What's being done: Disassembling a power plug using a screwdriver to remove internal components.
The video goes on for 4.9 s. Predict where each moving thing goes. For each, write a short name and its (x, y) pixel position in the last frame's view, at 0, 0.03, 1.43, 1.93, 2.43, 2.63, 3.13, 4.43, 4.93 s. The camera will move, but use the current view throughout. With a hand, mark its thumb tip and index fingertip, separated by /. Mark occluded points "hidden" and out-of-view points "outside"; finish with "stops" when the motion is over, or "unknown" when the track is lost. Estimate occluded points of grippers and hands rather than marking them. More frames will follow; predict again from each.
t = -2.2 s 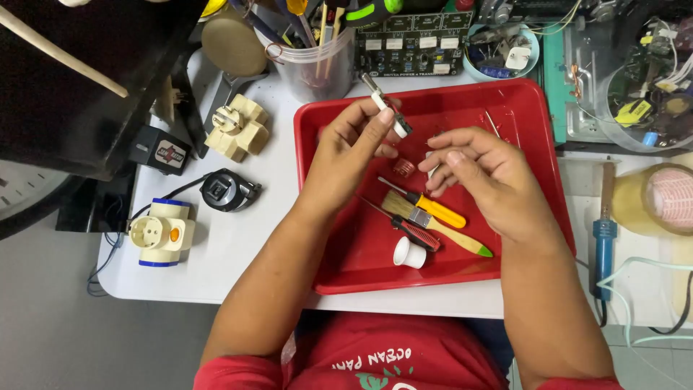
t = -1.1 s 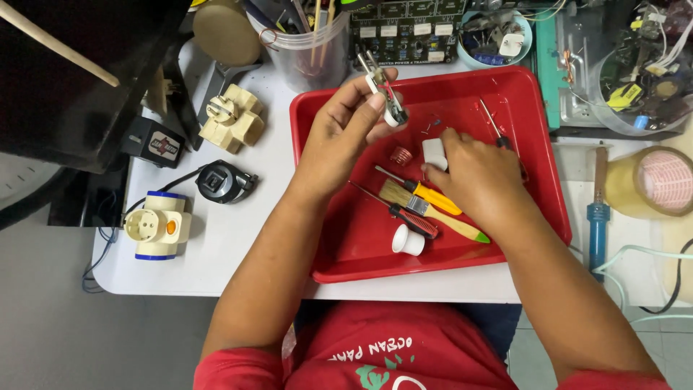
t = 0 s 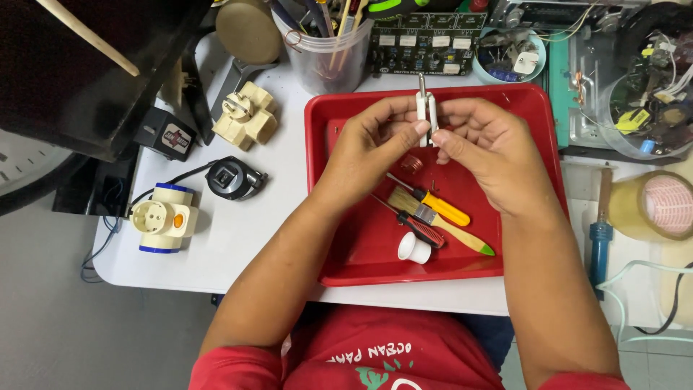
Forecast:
white two-pin plug body with red switch: (422, 116) (423, 116) (421, 121) (425, 132) (424, 135) (428, 133) (425, 133) (428, 123) (425, 131)
white plug cover half: (433, 115) (433, 115) (428, 122) (430, 130) (427, 131) (431, 130) (430, 131) (432, 123) (428, 130)
left hand: (426, 130)/(426, 105) (426, 130)/(426, 105) (428, 130)/(423, 109) (422, 115)/(433, 126) (416, 117)/(436, 132) (419, 120)/(438, 135) (420, 118)/(435, 132) (431, 140)/(427, 103) (427, 130)/(421, 126)
right hand: (435, 137)/(437, 110) (435, 137)/(437, 110) (419, 154)/(431, 109) (424, 141)/(429, 110) (420, 139)/(427, 113) (425, 140)/(431, 111) (425, 141)/(429, 110) (436, 140)/(445, 108) (456, 135)/(448, 106)

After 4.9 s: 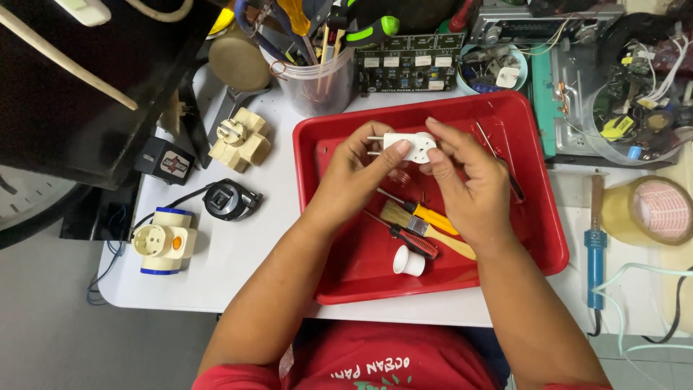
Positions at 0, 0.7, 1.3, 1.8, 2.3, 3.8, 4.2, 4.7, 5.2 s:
white two-pin plug body with red switch: (407, 147) (411, 150) (418, 159) (419, 159) (413, 154) (395, 144) (405, 147) (407, 149) (410, 154)
white plug cover half: (410, 146) (414, 149) (420, 157) (420, 157) (414, 152) (397, 146) (407, 149) (409, 151) (413, 156)
left hand: (409, 146)/(404, 143) (419, 157)/(415, 144) (423, 174)/(418, 158) (422, 170)/(420, 154) (416, 165)/(413, 149) (400, 159)/(383, 146) (414, 171)/(397, 156) (413, 171)/(398, 156) (417, 176)/(401, 155)
right hand: (435, 151)/(427, 124) (447, 144)/(430, 124) (447, 141)/(443, 140) (446, 138)/(436, 138) (446, 140)/(432, 135) (419, 156)/(419, 139) (412, 160)/(422, 136) stops

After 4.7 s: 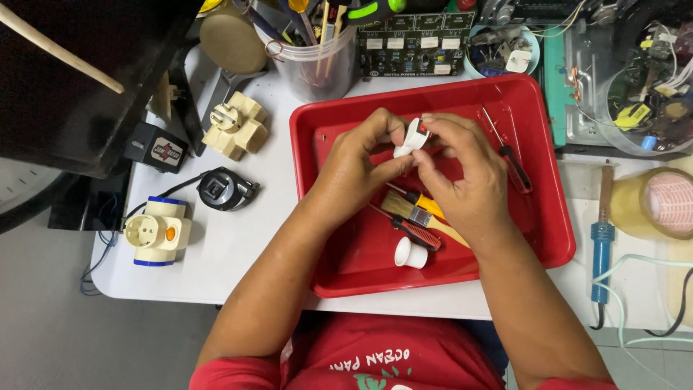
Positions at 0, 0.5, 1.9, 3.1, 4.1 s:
left hand: (417, 161)/(401, 145) (421, 167)/(405, 144) (420, 147)/(424, 149) (428, 159)/(425, 167) (426, 155)/(428, 161)
right hand: (417, 151)/(425, 123) (421, 152)/(430, 124) (440, 143)/(438, 120) (446, 142)/(445, 121) (453, 141)/(452, 118)

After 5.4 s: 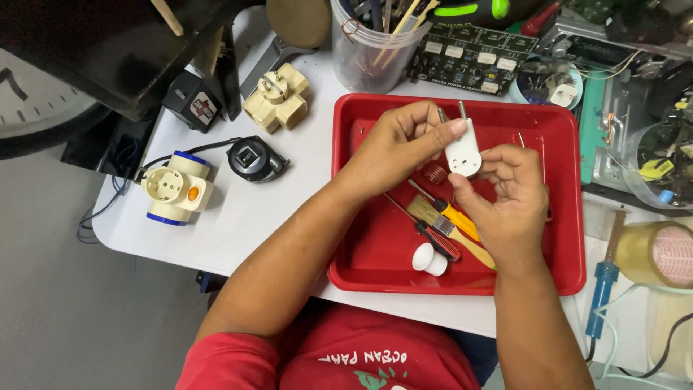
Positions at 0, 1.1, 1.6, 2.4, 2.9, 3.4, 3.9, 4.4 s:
white two-pin plug body with red switch: (461, 146) (457, 151) (456, 155) (453, 153) (456, 154) (457, 153) (465, 145) (485, 153)
white plug cover half: (462, 149) (457, 154) (456, 158) (453, 157) (456, 157) (457, 157) (467, 147) (489, 151)
left hand: (460, 128)/(449, 142) (465, 131)/(447, 147) (466, 137)/(448, 147) (466, 136)/(447, 150) (466, 137)/(448, 149) (466, 138)/(446, 151) (457, 125)/(454, 143) (476, 174)/(470, 168)
right hand: (457, 178)/(492, 155) (460, 183)/(483, 146) (460, 186)/(478, 147) (455, 184)/(472, 146) (455, 181)/(475, 137) (460, 182)/(475, 141) (467, 178)/(507, 142) (506, 163)/(527, 140)

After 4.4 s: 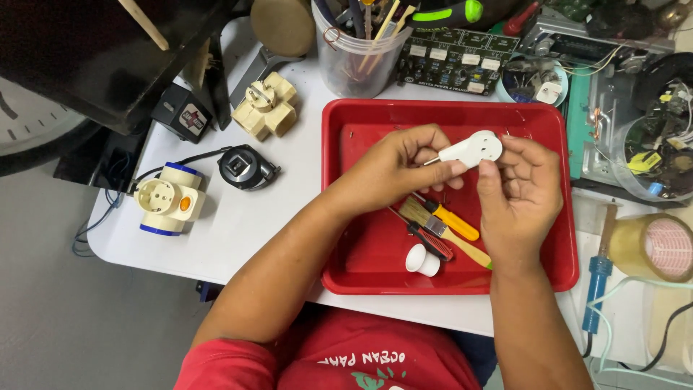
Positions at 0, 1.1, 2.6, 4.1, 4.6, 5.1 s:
white two-pin plug body with red switch: (470, 152) (472, 155) (468, 156) (456, 169) stops
white plug cover half: (473, 149) (475, 153) (471, 155) (458, 172) stops
left hand: (460, 173)/(455, 167) (463, 177)/(459, 172) (467, 172)/(466, 164) stops
right hand: (491, 161)/(510, 138) (491, 162)/(508, 137) (485, 166)/(503, 142) (476, 175)/(481, 153) (478, 178)/(492, 154) (477, 173)/(488, 155)

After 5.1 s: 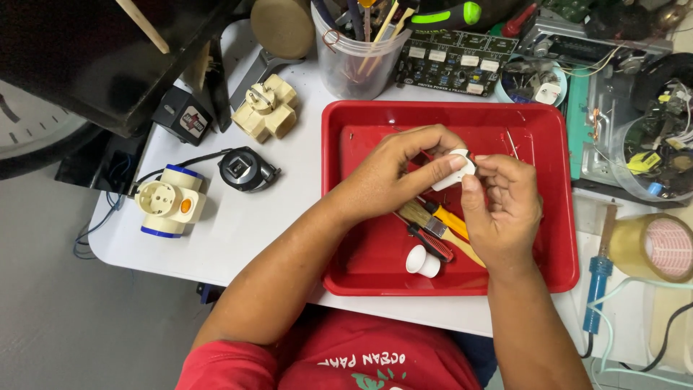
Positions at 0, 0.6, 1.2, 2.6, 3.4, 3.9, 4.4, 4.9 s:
white two-pin plug body with red switch: (453, 170) (448, 176) (448, 176) (459, 171) (401, 100) (395, 96) (400, 101) (414, 116)
white plug cover half: (455, 172) (450, 178) (450, 178) (460, 170) (402, 98) (396, 95) (402, 99) (415, 114)
white plastic socket cup: (422, 261) (422, 261) (422, 261) (422, 261) (422, 261) (422, 261) (429, 258) (506, 153)
left hand: (466, 164)/(468, 163) (459, 167)/(454, 171) (461, 165)/(458, 171) (457, 157)/(465, 161) (396, 91)/(397, 95) (390, 85)/(392, 92) (394, 90)/(398, 95) (402, 98)/(415, 108)
right hand: (476, 174)/(486, 156) (471, 177)/(473, 153) (473, 177)/(480, 159) (487, 164)/(479, 145) (581, 159)/(580, 141) (416, 282)/(422, 251) (423, 274)/(428, 249) (489, 175)/(510, 126)

